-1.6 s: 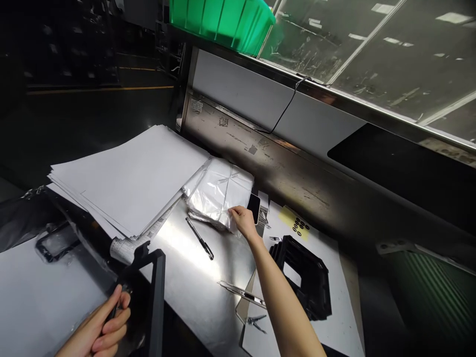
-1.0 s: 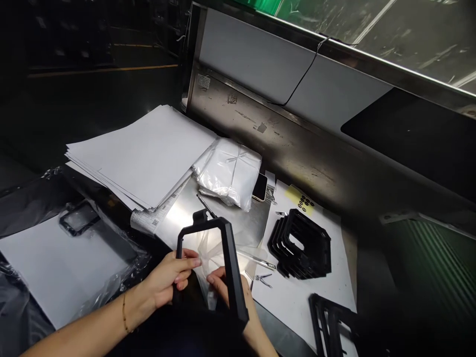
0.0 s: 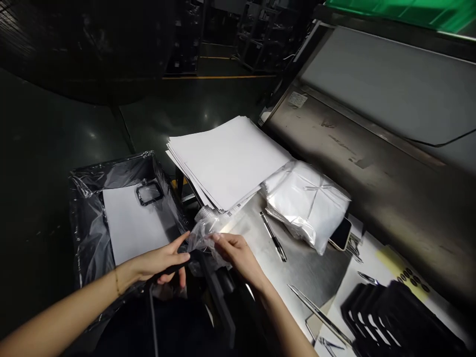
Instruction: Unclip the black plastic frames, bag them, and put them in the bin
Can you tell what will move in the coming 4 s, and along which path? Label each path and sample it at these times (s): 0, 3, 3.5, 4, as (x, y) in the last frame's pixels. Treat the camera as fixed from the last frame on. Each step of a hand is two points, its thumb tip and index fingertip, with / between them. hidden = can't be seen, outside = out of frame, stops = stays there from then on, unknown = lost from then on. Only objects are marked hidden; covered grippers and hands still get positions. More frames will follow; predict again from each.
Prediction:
black plastic frame: (186, 312) hidden hidden (160, 210)
black plastic frame: hidden (402, 307) (401, 302) (294, 324)
right hand: (216, 232)/(215, 249) (374, 318)/(382, 325) outside/(399, 340) outside

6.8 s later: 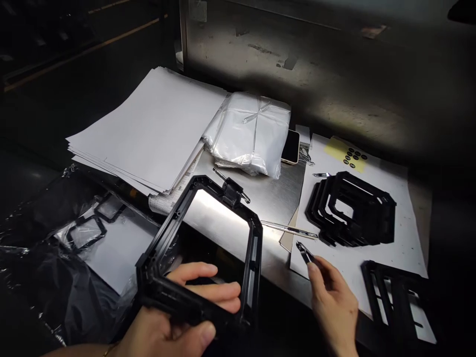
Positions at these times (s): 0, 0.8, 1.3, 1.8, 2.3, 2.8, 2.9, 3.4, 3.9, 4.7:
black plastic frame: hidden (197, 250) (193, 246) (244, 256) (232, 292) (155, 343) (163, 356) outside outside outside
clear plastic bag: hidden hidden (250, 137) (261, 216) (232, 266) (193, 270) (193, 285) outside outside outside
right hand: (311, 267)/(312, 260) (251, 197)/(239, 204) (274, 139)/(272, 142) (248, 234)/(257, 246) (267, 250)/(265, 259) (212, 252)/(215, 261) (199, 276)/(201, 288) outside outside outside

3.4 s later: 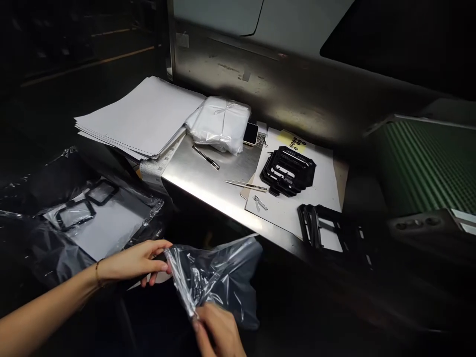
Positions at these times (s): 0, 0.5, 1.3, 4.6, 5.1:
black plastic frame: (167, 307) outside (202, 325) hidden hidden
black plastic frame: hidden hidden hidden (287, 159) (258, 155)
clear plastic bag: (216, 280) (183, 341) (214, 308) hidden hidden
left hand: (175, 262)/(175, 259) (160, 295)/(141, 314) (191, 273)/(195, 281) unknown
right hand: (201, 316)/(195, 308) (197, 324)/(187, 310) (163, 349)/(154, 340) (277, 167)/(284, 162) (280, 174)/(270, 170)

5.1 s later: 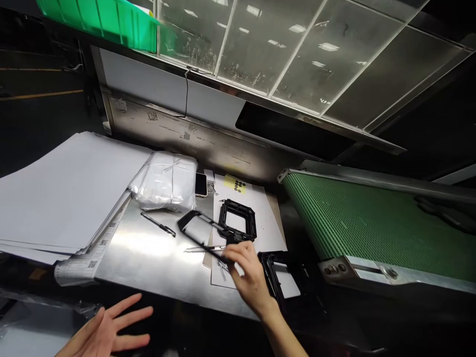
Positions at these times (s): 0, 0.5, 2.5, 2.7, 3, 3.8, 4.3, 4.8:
black plastic frame: (208, 236) (150, 307) (124, 327) (121, 324) (123, 324) (117, 329) (143, 312) (98, 315)
right hand: (232, 257)/(222, 255) (222, 274)/(230, 260) unknown

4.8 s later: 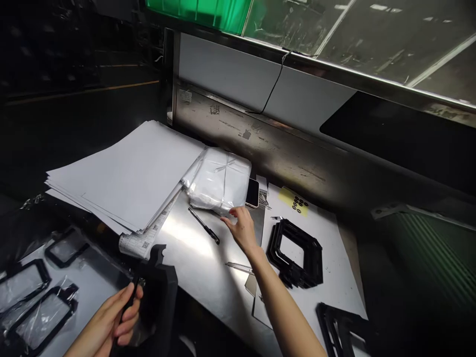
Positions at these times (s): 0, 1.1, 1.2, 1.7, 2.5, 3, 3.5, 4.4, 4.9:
black plastic frame: (149, 307) (196, 261) (198, 248) (203, 307) outside outside outside outside outside
clear plastic bag: (220, 182) (228, 259) (244, 251) (233, 279) (222, 282) (214, 311) outside outside outside
left hand: (138, 282)/(143, 293) (196, 248)/(199, 251) (193, 241)/(196, 242) (212, 262)/(212, 270) (190, 316)/(190, 266) outside/(205, 315) outside outside outside
right hand: (219, 218)/(222, 216) (245, 257)/(242, 261) (278, 256)/(272, 258) (214, 281)/(219, 282) (242, 260)/(241, 281) (216, 309)/(211, 324) outside outside outside

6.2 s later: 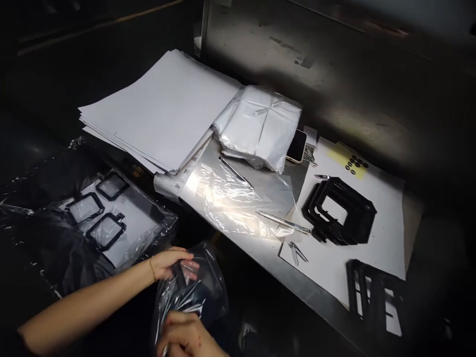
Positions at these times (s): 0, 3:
black plastic frame: (339, 209) (325, 199)
left hand: (189, 245)/(194, 256) (195, 226)/(211, 235)
right hand: (163, 349)/outside (361, 249)/(348, 233)

